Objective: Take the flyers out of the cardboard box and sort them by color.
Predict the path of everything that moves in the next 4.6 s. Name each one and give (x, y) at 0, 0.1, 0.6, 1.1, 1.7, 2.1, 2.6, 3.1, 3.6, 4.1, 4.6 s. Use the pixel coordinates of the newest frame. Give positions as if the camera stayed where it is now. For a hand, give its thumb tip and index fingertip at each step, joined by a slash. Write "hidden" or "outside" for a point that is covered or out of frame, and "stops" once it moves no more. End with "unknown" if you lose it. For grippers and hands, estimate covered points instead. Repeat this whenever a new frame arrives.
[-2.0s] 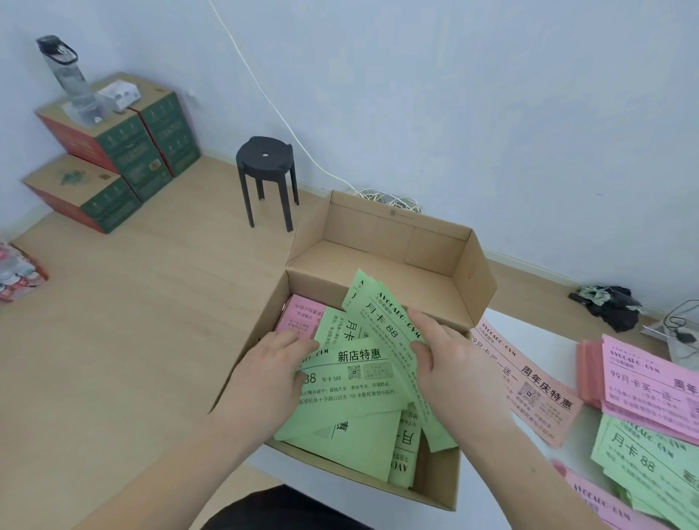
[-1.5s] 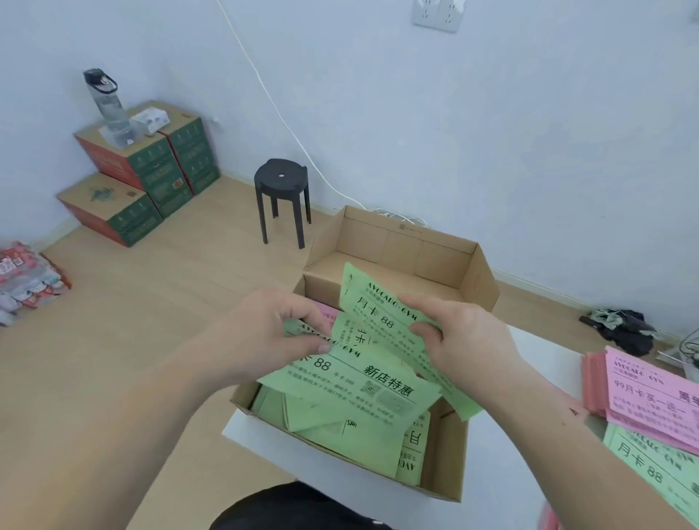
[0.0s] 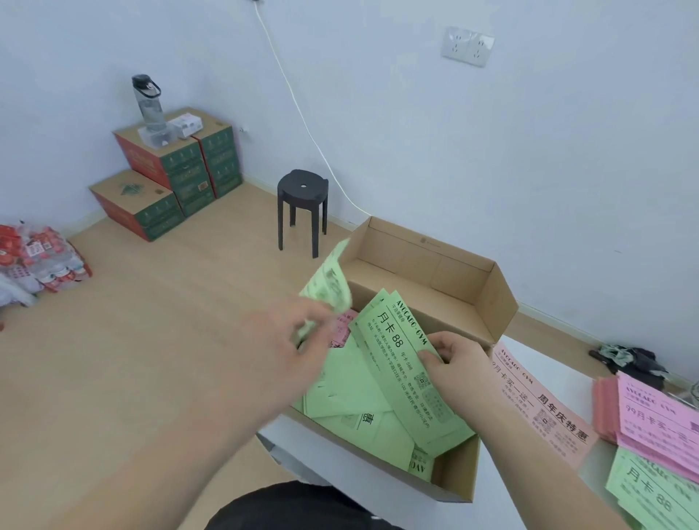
bunch of green flyers: (410, 372) (412, 379) (401, 362) (367, 370) (382, 383) (384, 381) (425, 347) (450, 351) (427, 355) (439, 344) (441, 344)
green flyer: (325, 286) (344, 307) (390, 349) hidden hidden hidden hidden hidden hidden hidden hidden
green flyer: hidden hidden hidden hidden hidden hidden (379, 382) (368, 335) (386, 338) (377, 345) (367, 333)
left hand: (328, 319)/(337, 320) (364, 374)/(373, 372) (418, 416)/(417, 411) (342, 363)/(354, 308) (349, 370)/(351, 364) (347, 355)/(359, 355) (350, 396)/(350, 341) (317, 332)/(319, 338) (366, 377)/(373, 357) (352, 331)/(334, 326) (321, 302)/(331, 298)
right hand: (424, 347)/(415, 344) (421, 347)/(409, 345) (413, 354)/(395, 344) (399, 362)/(382, 342) (423, 375)/(427, 366) (415, 370)/(425, 357) (451, 337)/(446, 342) (469, 333)/(473, 343) (444, 339)/(445, 357) (450, 331)/(462, 347) (461, 330)/(465, 349)

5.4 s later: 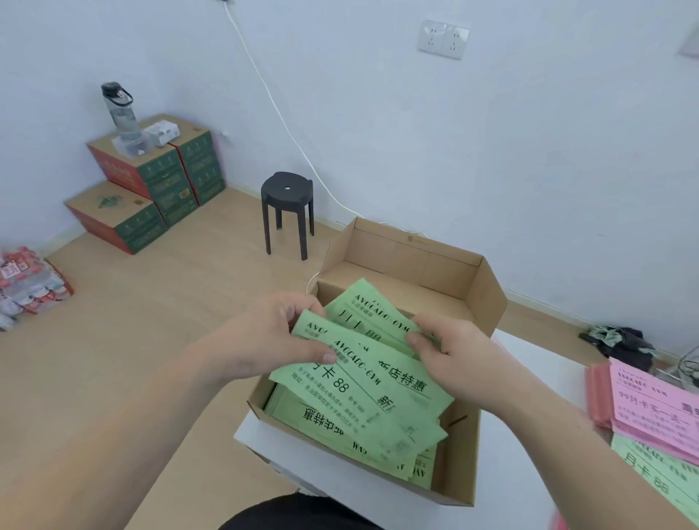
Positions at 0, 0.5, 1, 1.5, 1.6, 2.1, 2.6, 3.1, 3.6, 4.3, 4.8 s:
bunch of green flyers: (388, 344) (380, 367) (417, 357) (452, 347) (444, 348) (421, 371) (445, 366) (441, 371) (418, 394) (442, 373) (497, 387)
green flyer: hidden (347, 426) (366, 424) (355, 332) (374, 326) hidden hidden hidden hidden hidden hidden
green flyer: hidden hidden hidden hidden hidden hidden hidden hidden (363, 356) (365, 341) (467, 366)
left hand: (332, 355)/(326, 340) (363, 311)/(361, 323) (344, 413)/(357, 365) (323, 334)/(333, 341) (343, 338)/(359, 343) (369, 368)/(360, 347) (365, 382)/(344, 357) (367, 361)/(378, 369) (394, 384)/(394, 399) (339, 326)/(342, 331) (446, 351)/(444, 364)
right hand: (411, 332)/(419, 351) (397, 343)/(411, 352) (436, 329)/(448, 338) (470, 323)/(485, 341) (459, 322)/(473, 343) (441, 343)/(448, 346) (468, 340)/(478, 351) (447, 343)/(454, 350) (421, 365)/(429, 364) (444, 349)/(443, 340) (542, 360)/(526, 358)

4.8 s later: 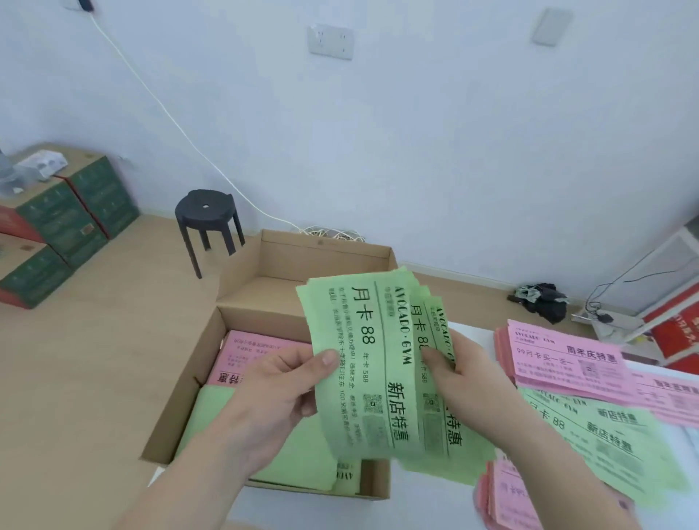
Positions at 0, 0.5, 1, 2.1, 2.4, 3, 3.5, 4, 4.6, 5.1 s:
bunch of green flyers: (399, 377) (460, 401) (479, 388) (579, 443) (556, 431) (561, 425) stops
bunch of green flyers: hidden hidden hidden hidden hidden hidden hidden hidden (266, 405) (280, 378)
left hand: (335, 357)/(341, 368) (445, 372)/(423, 390) (367, 325)/(374, 332) (559, 419)/(564, 423) (540, 410)/(522, 401) (258, 405)/(271, 382) (238, 440)/(254, 420) (222, 452)/(227, 456) (223, 449)/(222, 449) (264, 414)/(271, 369)
right hand: (428, 343)/(415, 344) (475, 369)/(473, 355) (490, 364)/(489, 360) (615, 432)/(584, 398) (607, 416)/(604, 404) (328, 391)/(327, 384) (304, 445)/(317, 426) (287, 407)/(288, 413) (302, 412)/(299, 410) (304, 383)/(308, 404)

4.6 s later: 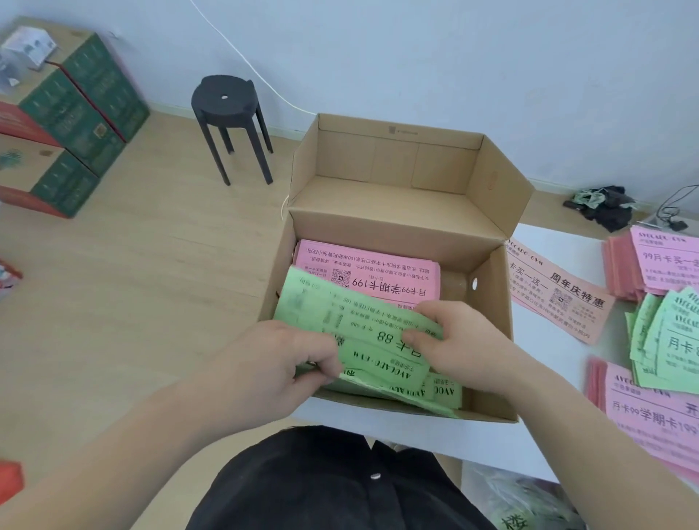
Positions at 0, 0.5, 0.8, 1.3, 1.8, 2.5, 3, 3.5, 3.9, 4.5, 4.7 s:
bunch of green flyers: (360, 322) (377, 295) (375, 300) (365, 311) (397, 309) (434, 270) (395, 298) (420, 256) (417, 287) (433, 291) (442, 298)
green flyer: hidden hidden hidden hidden hidden (368, 334) (345, 369) (370, 301) hidden hidden hidden
left hand: (330, 371)/(332, 372) (359, 332)/(362, 284) (357, 364)/(365, 304) (283, 360)/(300, 370) (311, 319)/(323, 281) (320, 371)/(330, 354) (263, 341)/(283, 342) (361, 267)/(345, 287) (378, 260)/(377, 253) (316, 370)/(341, 318) (325, 373)/(337, 360)
right hand: (404, 331)/(398, 328) (409, 301)/(411, 323) (412, 311)/(397, 318) (405, 312)/(393, 308) (408, 296)/(415, 302) (459, 278)/(459, 284) (429, 289)/(418, 295) (418, 256)/(410, 261) (417, 240)/(408, 253) (449, 268)/(455, 282) (461, 269)/(467, 283)

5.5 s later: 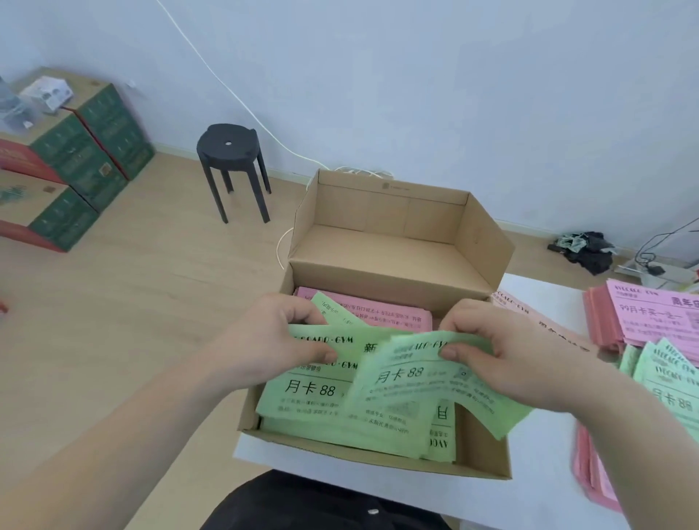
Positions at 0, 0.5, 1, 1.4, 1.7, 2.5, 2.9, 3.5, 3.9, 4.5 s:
bunch of green flyers: (431, 377) (356, 398) (359, 386) (379, 378) (406, 338) (442, 327) (450, 321) (478, 305) (549, 323) (589, 361)
bunch of green flyers: (322, 372) (361, 329) (357, 334) (375, 328) (330, 369) (359, 336) (360, 353) (328, 341) stops
left hand: (335, 357)/(326, 347) (345, 337)/(346, 337) (332, 341)/(306, 345) (338, 336)/(350, 351) (326, 297)/(352, 294) (344, 293)/(349, 295) (320, 302)/(330, 307) (512, 285)/(514, 278) (687, 343)/(677, 318) outside
right hand: (441, 349)/(443, 357) (386, 387)/(383, 390) (407, 394)/(389, 391) (413, 361)/(393, 356) (425, 329)/(422, 319) (445, 312)/(441, 295) (457, 317)/(451, 295) (567, 308)/(562, 288) outside/(680, 321) outside

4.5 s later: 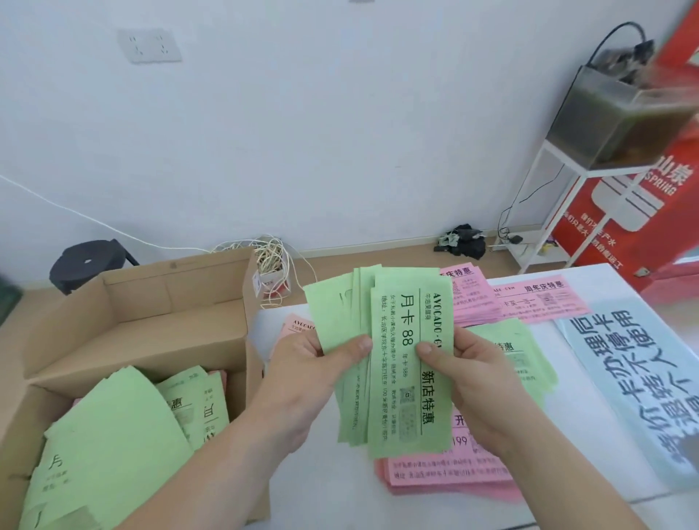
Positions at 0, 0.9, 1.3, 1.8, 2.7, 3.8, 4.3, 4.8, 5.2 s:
bunch of green flyers: (393, 355) (398, 346) (389, 341) (429, 415) (486, 358) stops
bunch of green flyers: (109, 448) (109, 448) (109, 448) (109, 448) (109, 448) (147, 411) (99, 410) (107, 411) (133, 388)
left hand: (364, 344)/(371, 335) (338, 359)/(377, 372) (306, 356)/(346, 339) (378, 413)/(382, 405) (220, 416)/(226, 404) (59, 434)/(50, 406) (46, 415)/(58, 415) (26, 409)/(51, 389) (16, 412)/(33, 404)
right hand: (421, 350)/(412, 335) (430, 324)/(412, 316) (410, 325)/(397, 312) (456, 402)/(444, 399) (252, 379)/(256, 381) (140, 393)/(134, 376) (133, 361)/(132, 363) (79, 410)/(83, 366) (138, 380)/(133, 369)

